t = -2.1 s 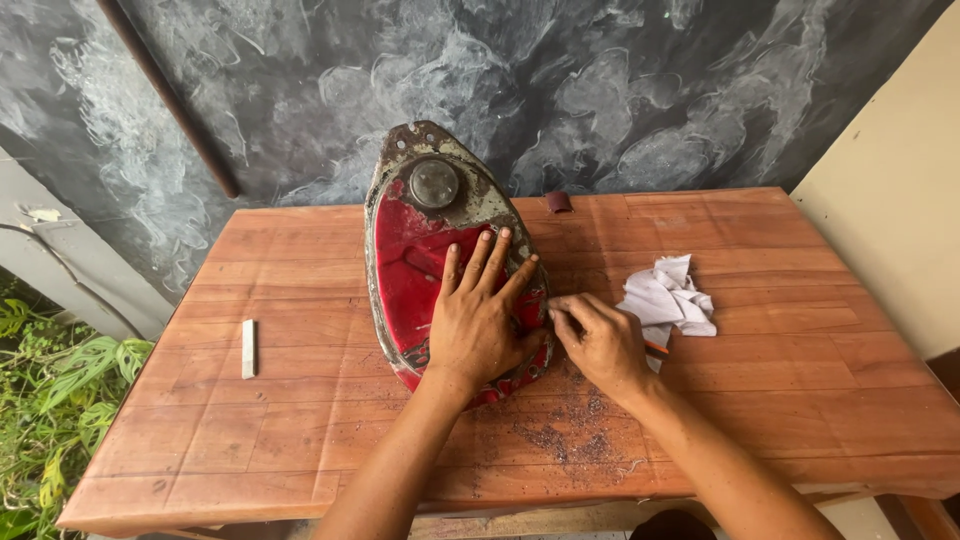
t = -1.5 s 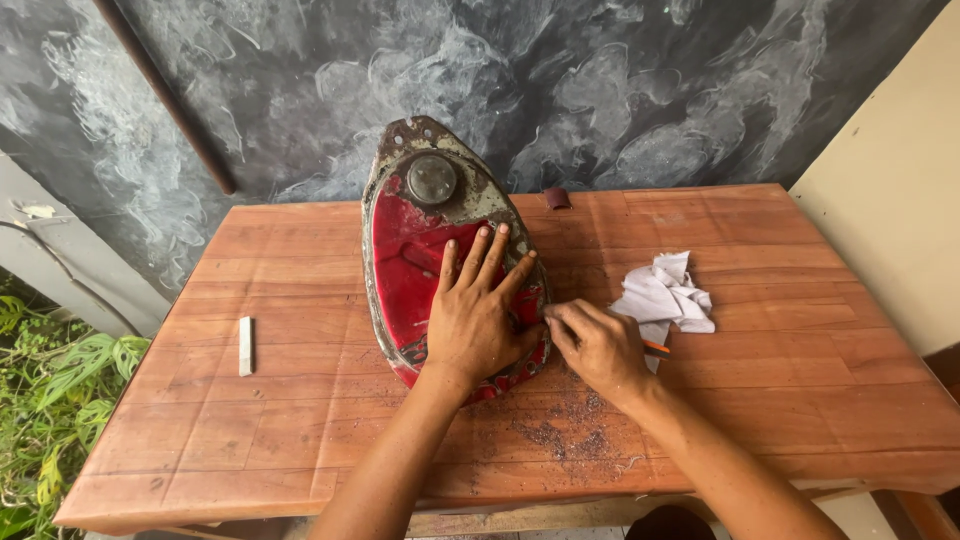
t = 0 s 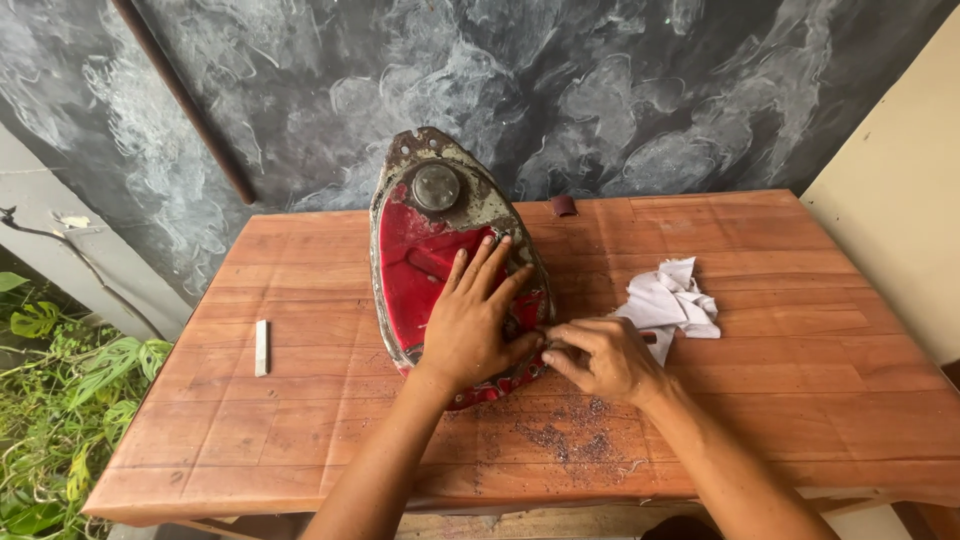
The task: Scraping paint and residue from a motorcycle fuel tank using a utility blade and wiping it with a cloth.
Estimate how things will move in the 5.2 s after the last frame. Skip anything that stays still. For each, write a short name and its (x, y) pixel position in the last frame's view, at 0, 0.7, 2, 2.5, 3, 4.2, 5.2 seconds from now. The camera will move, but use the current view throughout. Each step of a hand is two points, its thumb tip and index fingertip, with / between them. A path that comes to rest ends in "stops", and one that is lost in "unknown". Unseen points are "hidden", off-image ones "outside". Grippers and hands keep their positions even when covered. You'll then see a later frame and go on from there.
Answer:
orange and black utility knife: (603, 339) (612, 326) (597, 317) (598, 315) (594, 315) (593, 324) (604, 316)
left hand: (540, 344)/(531, 269) (529, 353)/(530, 282) (529, 327)/(536, 271) (529, 322)/(532, 270) (527, 327)/(537, 274) (528, 332)/(540, 285) (521, 344)/(533, 296)
right hand: (548, 353)/(543, 338) (571, 322)/(559, 307) (553, 299)/(544, 290) (542, 300)/(534, 291) (555, 304)/(548, 295) (551, 308)/(542, 298) (569, 306)/(554, 296)

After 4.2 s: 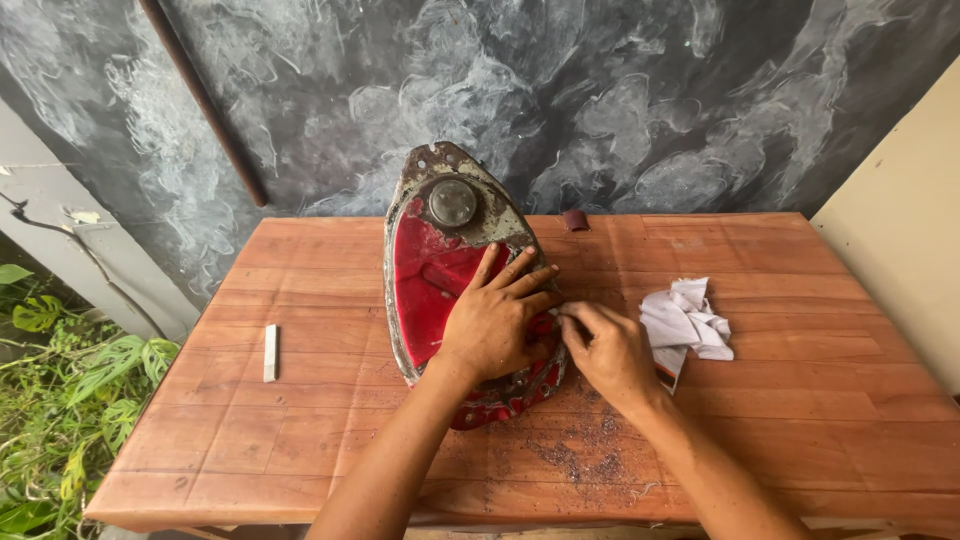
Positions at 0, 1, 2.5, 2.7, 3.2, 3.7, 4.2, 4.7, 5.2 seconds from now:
red motorcycle fuel tank: (473, 287) (471, 287) (471, 284) (471, 284) (471, 284) (470, 284) (463, 287) (459, 292) (451, 295)
orange and black utility knife: (610, 342) (623, 334) (620, 337) (621, 344) (620, 343) (617, 344) (607, 327) (602, 344) (582, 350)
left hand: (545, 347)/(558, 300) (538, 360)/(551, 312) (561, 335)/(556, 299) (561, 328)/(555, 298) (559, 337)/(556, 300) (560, 321)/(554, 297) (534, 371)/(548, 314) (511, 395)/(520, 300) (506, 386)/(497, 307)
right hand: (568, 324)/(560, 314) (587, 323)/(573, 312) (573, 328)/(564, 324) (572, 331)/(565, 326) (572, 330)/(563, 324) (572, 330)/(565, 325) (580, 327)/(570, 313) (562, 346)/(548, 340) (537, 366)/(524, 364)

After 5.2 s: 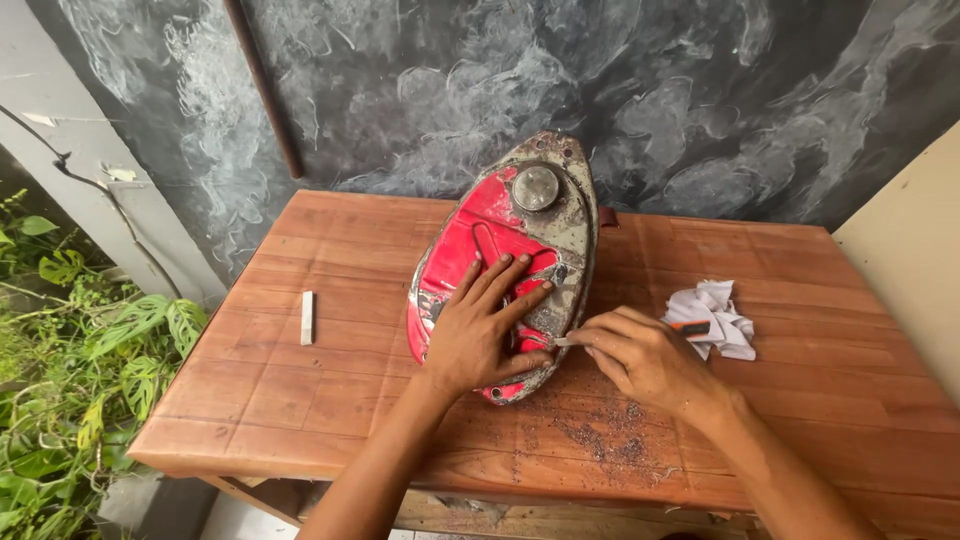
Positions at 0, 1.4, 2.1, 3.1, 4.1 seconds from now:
orange and black utility knife: (633, 334) (614, 305) (610, 303) (608, 306) (603, 313)
left hand: (553, 362)/(552, 286) (556, 354)/(540, 270) (553, 349)/(540, 269) (544, 347)/(528, 267) (540, 341)/(519, 267)
right hand: (587, 346)/(573, 342) (573, 332)/(563, 345) (561, 333)/(555, 340) (557, 330)/(558, 338) (555, 328)/(546, 326)

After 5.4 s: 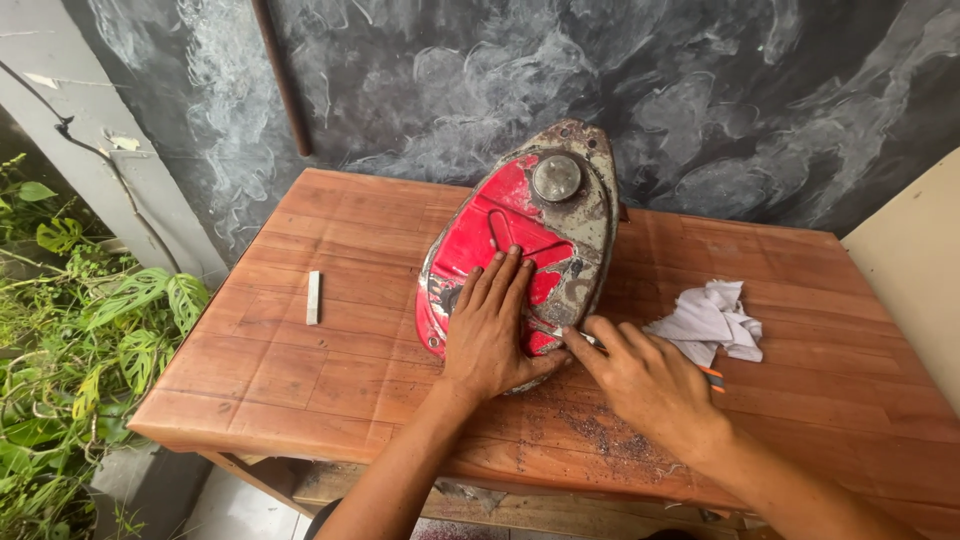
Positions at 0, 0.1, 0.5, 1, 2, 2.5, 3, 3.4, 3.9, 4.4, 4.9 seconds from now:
orange and black utility knife: (639, 357) (640, 358) (621, 337) (615, 335) (629, 348) (629, 349) (609, 335) (645, 351) (649, 353) (639, 352) (642, 354)
right hand: (621, 359)/(571, 329) (624, 360)/(574, 331) (577, 337)/(553, 326) (571, 332)/(546, 322) (587, 344)/(563, 331) (588, 342)/(566, 332) (563, 323)/(551, 318) (598, 346)/(583, 338) (603, 347)/(588, 341) (593, 348)/(579, 339) (596, 347)/(580, 339)

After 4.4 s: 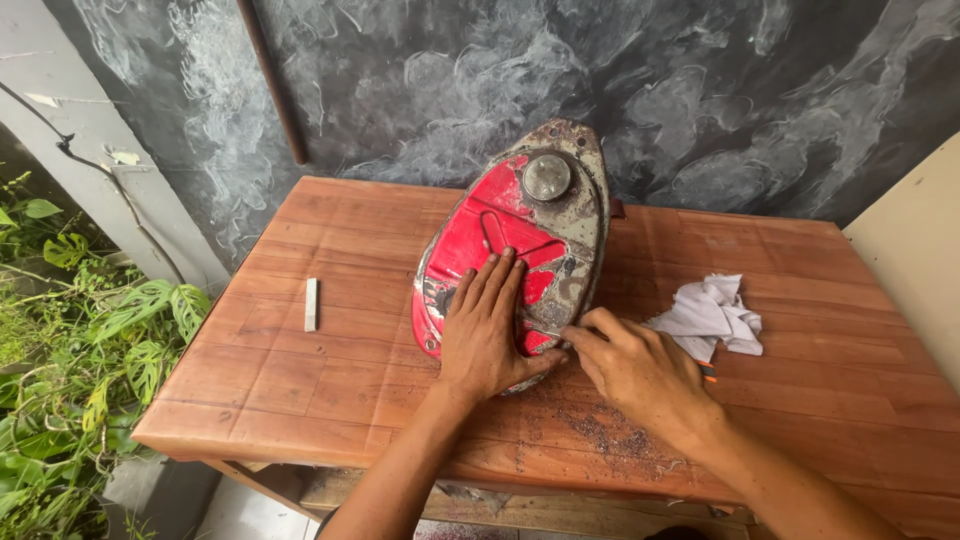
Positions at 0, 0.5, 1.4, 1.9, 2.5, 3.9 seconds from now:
orange and black utility knife: (633, 351) (636, 353) (612, 336) (648, 337) (657, 358) (654, 340)
left hand: (557, 359)/(522, 262) (560, 358)/(521, 261) (559, 356)/(523, 262) (573, 353)/(545, 270) (587, 347)/(554, 265) (581, 350)/(563, 273)
right hand: (586, 348)/(573, 339) (590, 347)/(573, 339) (560, 334)/(549, 326) (596, 324)/(586, 311) (611, 339)/(599, 326) (622, 330)/(608, 312)

